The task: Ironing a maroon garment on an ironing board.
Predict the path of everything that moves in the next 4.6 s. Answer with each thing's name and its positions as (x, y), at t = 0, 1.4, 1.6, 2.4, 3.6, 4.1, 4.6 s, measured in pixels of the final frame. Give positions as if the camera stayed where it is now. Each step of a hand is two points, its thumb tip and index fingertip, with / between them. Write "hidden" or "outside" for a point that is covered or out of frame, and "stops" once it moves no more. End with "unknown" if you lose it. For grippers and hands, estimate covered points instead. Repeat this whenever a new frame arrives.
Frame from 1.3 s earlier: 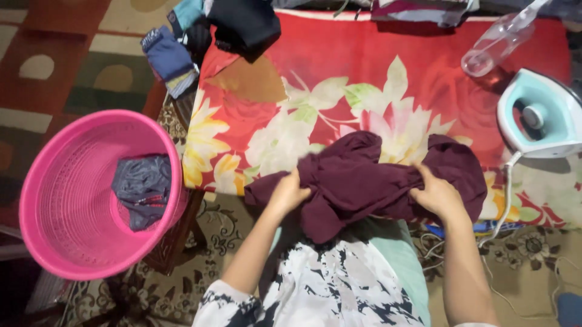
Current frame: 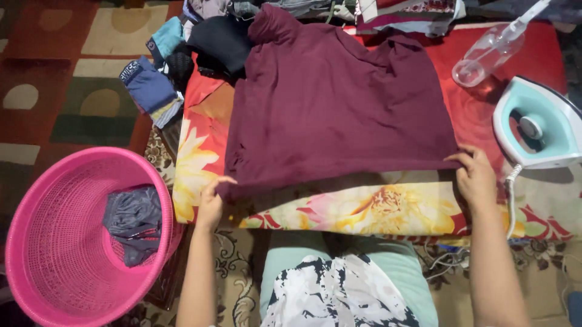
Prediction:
maroon long-sleeved shirt: (338, 109) (341, 136) (341, 133) (343, 141) stops
clear plastic spray bottle: (489, 53) (489, 53) (489, 53) (489, 53) (489, 53) (484, 47) (508, 28)
left hand: (229, 184)/(233, 183) (230, 218)/(224, 214) (227, 206)/(224, 202) (220, 220)/(222, 221) (281, 248)/(280, 247) (243, 112)/(233, 108) (233, 86)/(225, 86)
right hand: (464, 171)/(448, 156) (473, 186)/(483, 181) (473, 172)/(476, 175) (453, 173)/(468, 176) (455, 178)/(468, 176) (472, 48)/(548, 25) (498, 30)/outside

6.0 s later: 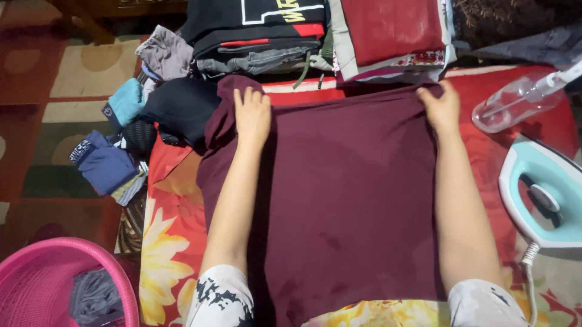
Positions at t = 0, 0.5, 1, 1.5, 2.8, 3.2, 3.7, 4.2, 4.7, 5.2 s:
maroon long-sleeved shirt: (336, 204) (325, 211) (317, 204) (316, 208) (317, 199) (321, 198) (327, 198) (331, 205) (319, 216) (320, 210)
left hand: (268, 108)/(265, 101) (364, 138)/(364, 118) (403, 104)/(396, 94) (400, 94)/(403, 90) (391, 93)/(395, 94) (413, 68)/(412, 69) (420, 115)/(430, 92) (332, 237)/(331, 214) (318, 315)/(329, 297) (290, 320)/(296, 303)
right hand: (418, 89)/(424, 79) (411, 133)/(427, 138) (419, 151)/(435, 154) (420, 154)/(432, 155) (423, 150)/(430, 159) (424, 151)/(430, 160) (426, 147)/(438, 150) (426, 178)/(435, 187) (440, 237)/(450, 235) (446, 256)/(454, 257)

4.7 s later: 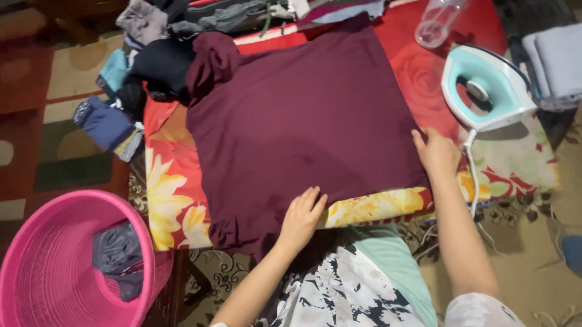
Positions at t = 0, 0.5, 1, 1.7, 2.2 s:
left hand: (316, 212)/(323, 194) (293, 221)/(296, 205) (315, 205)/(311, 193) (361, 139)/(359, 112) (278, 52)/(280, 42)
right hand: (413, 131)/(423, 130) (420, 145)/(428, 149) (418, 157)/(423, 151) (426, 166)/(429, 145) (340, 104)/(338, 87)

